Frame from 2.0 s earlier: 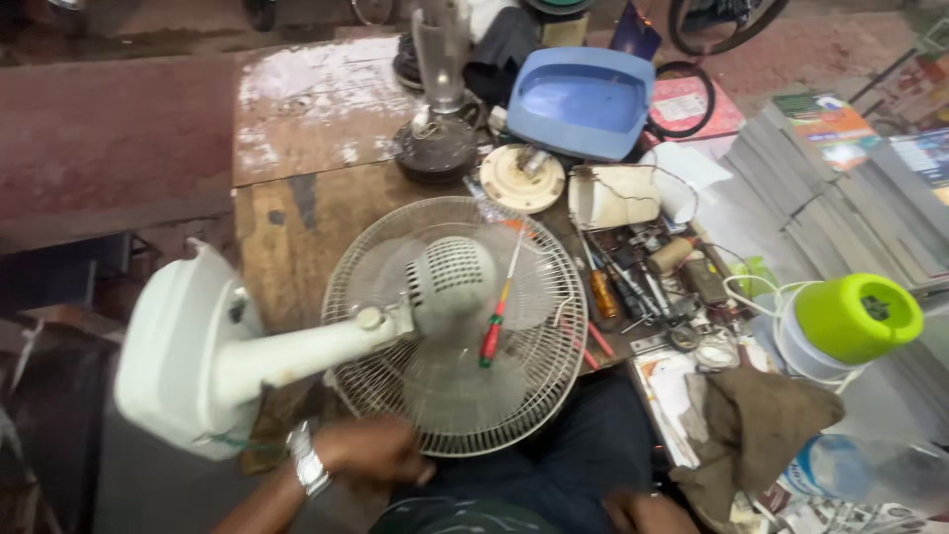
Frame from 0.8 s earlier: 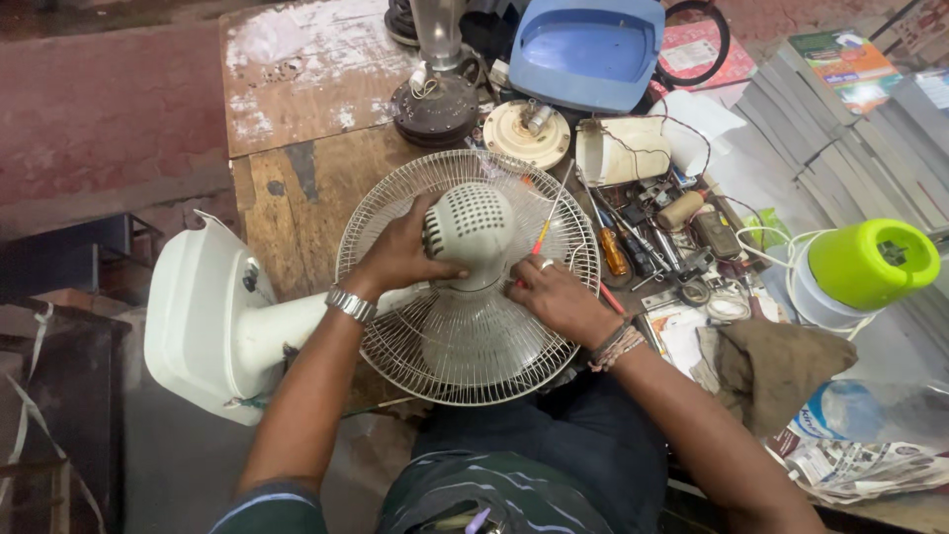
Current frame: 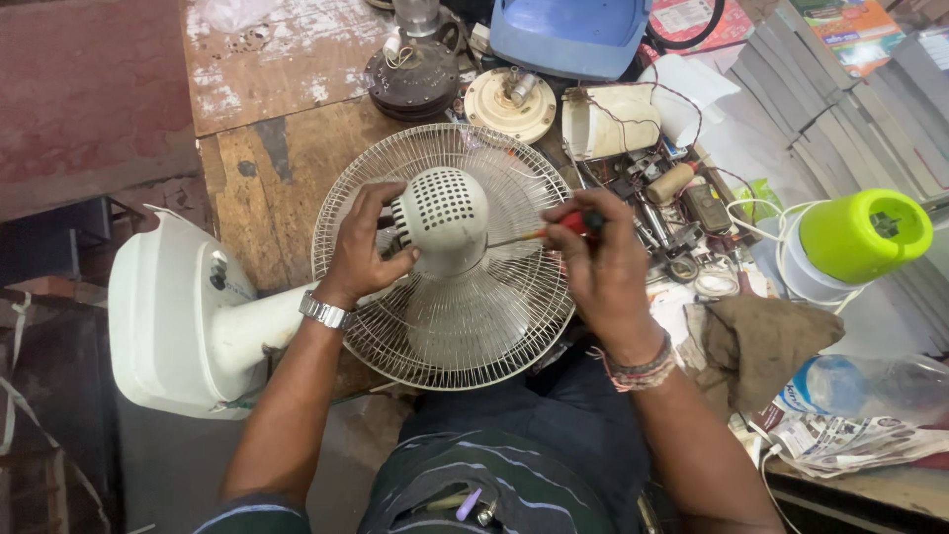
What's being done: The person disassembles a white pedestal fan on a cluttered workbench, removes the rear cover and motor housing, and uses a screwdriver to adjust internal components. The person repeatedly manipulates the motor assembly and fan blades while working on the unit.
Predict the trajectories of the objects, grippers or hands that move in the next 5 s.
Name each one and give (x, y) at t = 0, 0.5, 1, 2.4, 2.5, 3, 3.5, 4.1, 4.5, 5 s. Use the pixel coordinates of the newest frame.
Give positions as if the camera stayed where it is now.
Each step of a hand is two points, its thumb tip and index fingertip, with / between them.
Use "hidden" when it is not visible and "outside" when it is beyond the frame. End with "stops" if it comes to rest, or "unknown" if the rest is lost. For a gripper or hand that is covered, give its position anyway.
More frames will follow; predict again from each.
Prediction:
white perforated motor cover: (443, 218) (452, 217) (445, 223) (444, 232) (446, 230) (289, 47) (287, 167) (269, 180) stops
red and green screwdriver: (546, 231) (523, 250) (572, 199) (574, 208) (580, 228) (587, 259) (603, 267) (675, 253) (613, 204) (601, 211)
left hand: (414, 252)/(401, 187) (478, 223)/(453, 161) (462, 227)/(439, 171) (456, 261)/(434, 181) (450, 276)/(435, 178) (329, 89)/outside (312, 167)/(233, 124) (419, 269)/(378, 210) (413, 278)/(381, 233) (406, 253)/(398, 230)
right hand: (550, 230)/(579, 197) (516, 250)/(549, 220) (549, 206)/(548, 199) (549, 212)/(553, 208) (557, 224)/(561, 221) (573, 252)/(570, 248) (589, 256)/(588, 241) (677, 254)/(679, 242) (655, 224)/(651, 204) (620, 245)/(634, 224)

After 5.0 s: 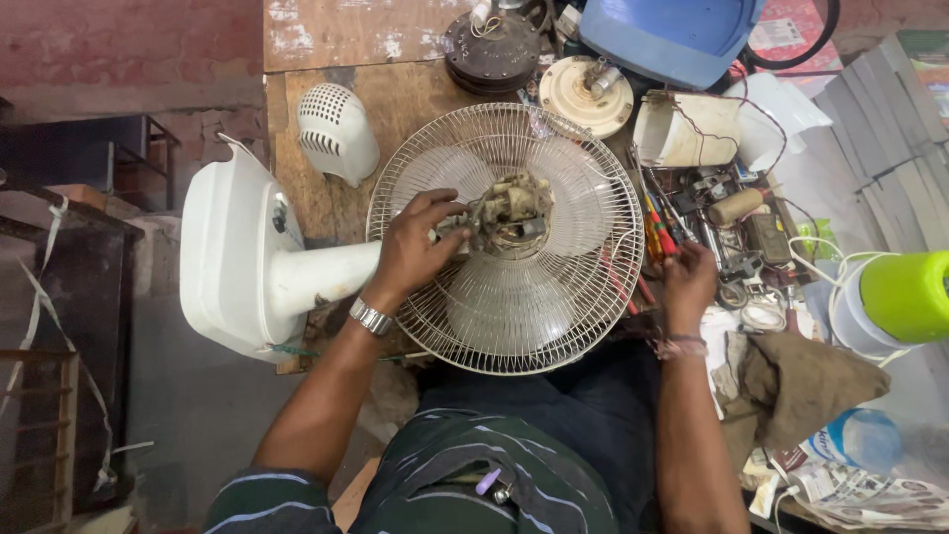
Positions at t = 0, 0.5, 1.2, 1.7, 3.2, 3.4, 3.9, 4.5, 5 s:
amber-handled screwdriver: (652, 240) (652, 240) (652, 240) (652, 240) (714, 216) (664, 225) (652, 209) (623, 188) (581, 203)
left hand: (465, 232)/(461, 207) (468, 256)/(466, 244) (490, 223)/(479, 215) (460, 205)/(452, 210) (533, 260)/(529, 188) (523, 253)/(525, 184) (524, 252)/(524, 183) (522, 249)/(524, 179) (520, 245)/(523, 192)
right hand: (668, 260)/(688, 242) (631, 264)/(647, 247) (625, 263)/(633, 251) (647, 268)/(655, 259) (713, 206)/(809, 165) (663, 216)/(728, 170) (640, 201)/(693, 155) (593, 186)/(652, 135) (625, 136)/(586, 154)

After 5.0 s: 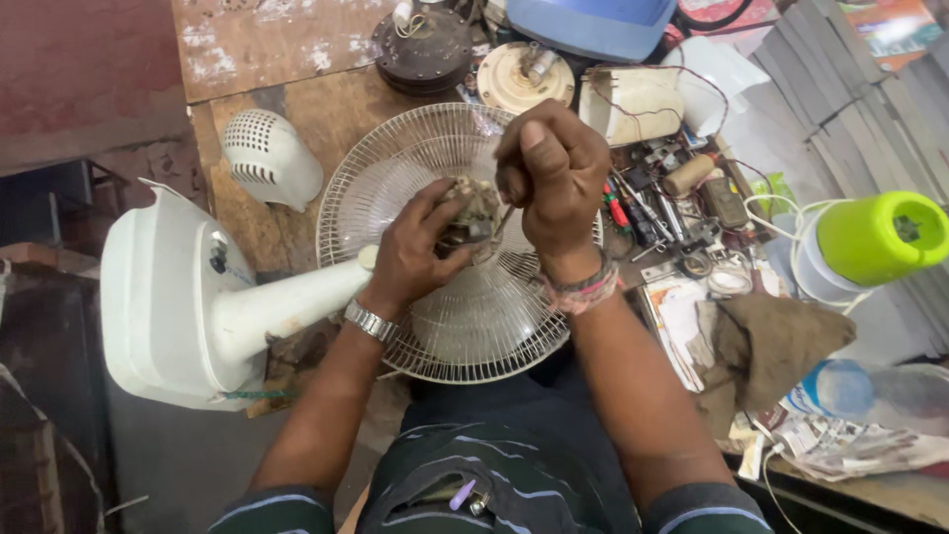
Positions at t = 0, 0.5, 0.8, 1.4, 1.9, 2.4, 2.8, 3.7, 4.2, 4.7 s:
amber-handled screwdriver: (513, 205) (514, 198) (529, 211) (554, 182) (540, 199) (510, 192) (526, 199) (554, 198) (676, 250) (616, 234)
left hand: (472, 248)/(466, 195) (471, 244)/(468, 194) (474, 248)/(470, 196) (467, 248)/(464, 201) (498, 279)/(506, 243) (498, 306)/(510, 268) (488, 301)/(504, 254) (469, 293)/(493, 254) stops
right hand: (543, 131)/(511, 153) (537, 132)/(527, 151) (606, 151)/(576, 175) (615, 121)/(577, 133) (615, 118)/(592, 147) (593, 155)/(570, 195) (569, 156)/(537, 160) (558, 186)/(552, 206) (714, 248)/(723, 234) (612, 260)/(619, 244)

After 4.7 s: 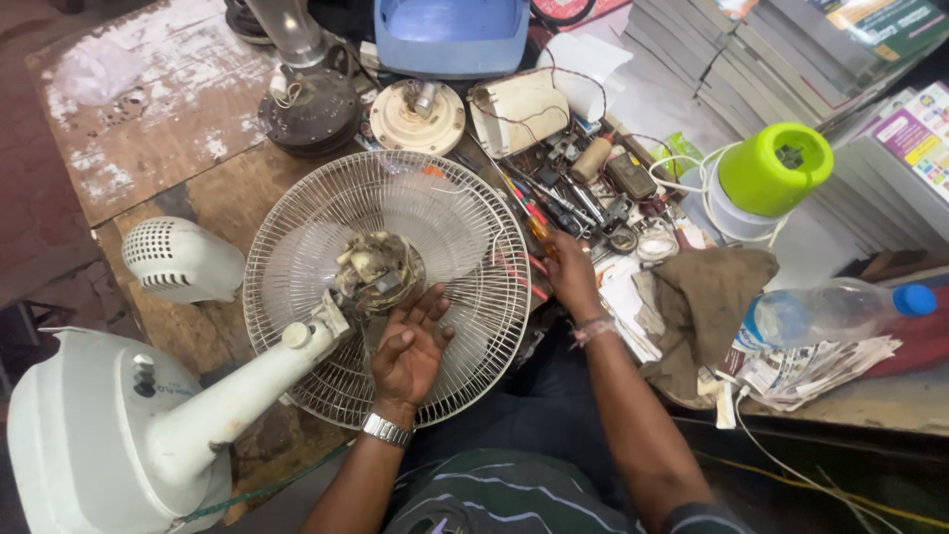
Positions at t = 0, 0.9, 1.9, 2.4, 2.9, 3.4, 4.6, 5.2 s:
amber-handled screwdriver: (540, 233) (497, 248) stops
black-handled screwdriver: hidden (555, 186) (438, 233) (410, 249) (403, 273) (403, 235) (379, 246) (396, 248)
left hand: (410, 334)/(419, 284) (417, 319)/(427, 280) (408, 284)/(434, 278) (415, 290)/(427, 281) (406, 292)/(426, 277) (414, 285)/(431, 271) (419, 287)/(427, 264) (421, 291)/(429, 261)
right hand: (546, 257)/(547, 240) (550, 144)/(565, 138) (452, 212)/(462, 176) (395, 240)/(394, 231) (386, 285)/(399, 292) (368, 235)/(390, 258) (378, 254)/(342, 226) (388, 237)/(385, 208)

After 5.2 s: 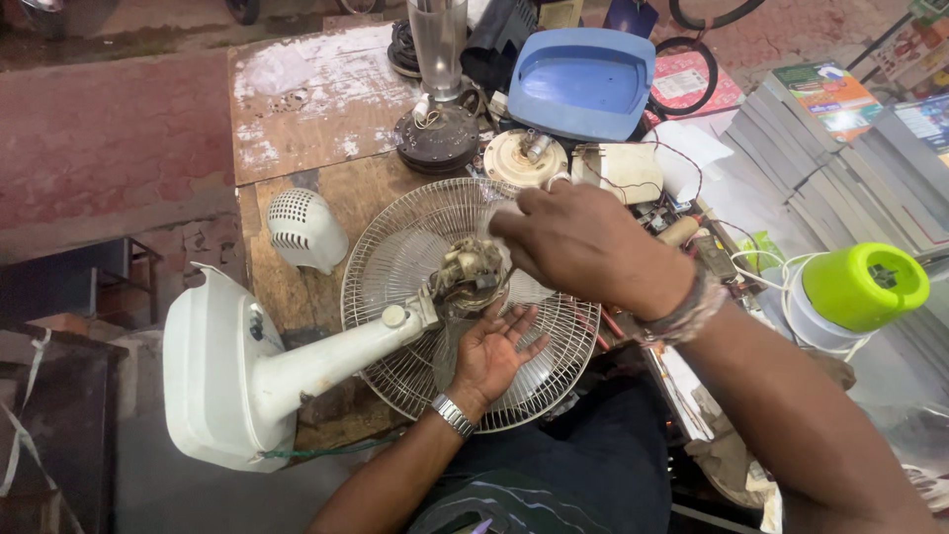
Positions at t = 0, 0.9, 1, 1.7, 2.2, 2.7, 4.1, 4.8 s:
black-handled screwdriver: (513, 264) (529, 237) (528, 251) (536, 249) (540, 254) (522, 253) (515, 249) (515, 249)
left hand: (499, 315)/(509, 291) (504, 329)/(507, 295) (504, 330)/(507, 296) (505, 334)/(508, 296) (507, 335)/(509, 294) (505, 340)/(507, 298) (498, 334)/(506, 296) (498, 333)/(507, 295)
right hand: (511, 253)/(513, 229) (527, 253)/(527, 208) (530, 240)/(555, 214) (525, 237)/(539, 201) (550, 244)/(553, 229) (542, 284)/(548, 277) (507, 295)/(512, 283) (510, 292)/(512, 281)

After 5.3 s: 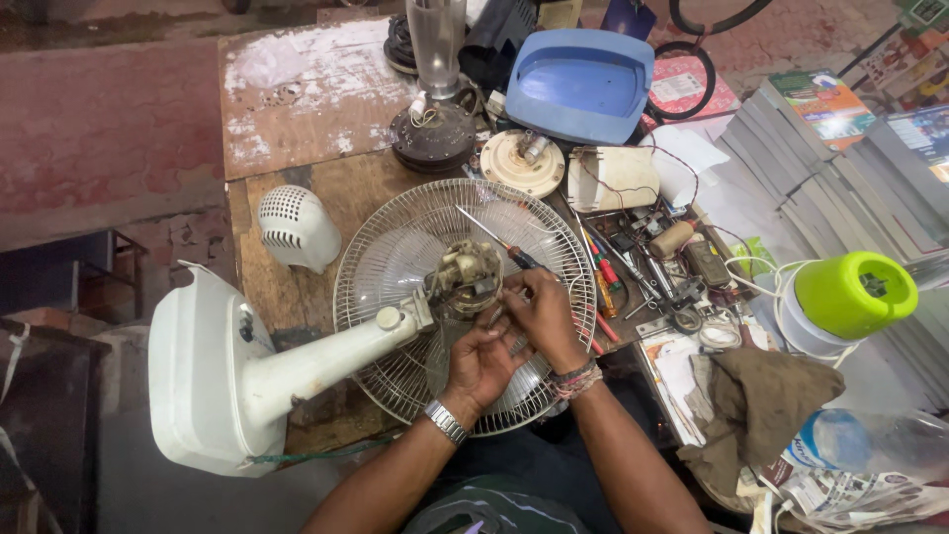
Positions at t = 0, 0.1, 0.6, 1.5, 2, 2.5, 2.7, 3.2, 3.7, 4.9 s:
small metal screw: hidden hidden hidden hidden (519, 267) (537, 303) (536, 306) hidden hidden hidden
left hand: (493, 333)/(504, 296) (493, 332)/(504, 296) (494, 329)/(507, 298) (491, 317)/(503, 304) (498, 303)/(507, 298) (495, 307)/(502, 301) (494, 308)/(503, 302) (478, 334)/(482, 315) (469, 329)/(474, 313) (568, 362)/(574, 346)
right hand: (506, 295)/(509, 284) (507, 294)/(508, 282) (505, 297)/(509, 285) (502, 292)/(508, 281) (526, 269)/(525, 265) (551, 294)/(547, 290) (545, 295)/(542, 290) (507, 331)/(498, 308) (493, 333)/(482, 315) (581, 344)/(567, 336)

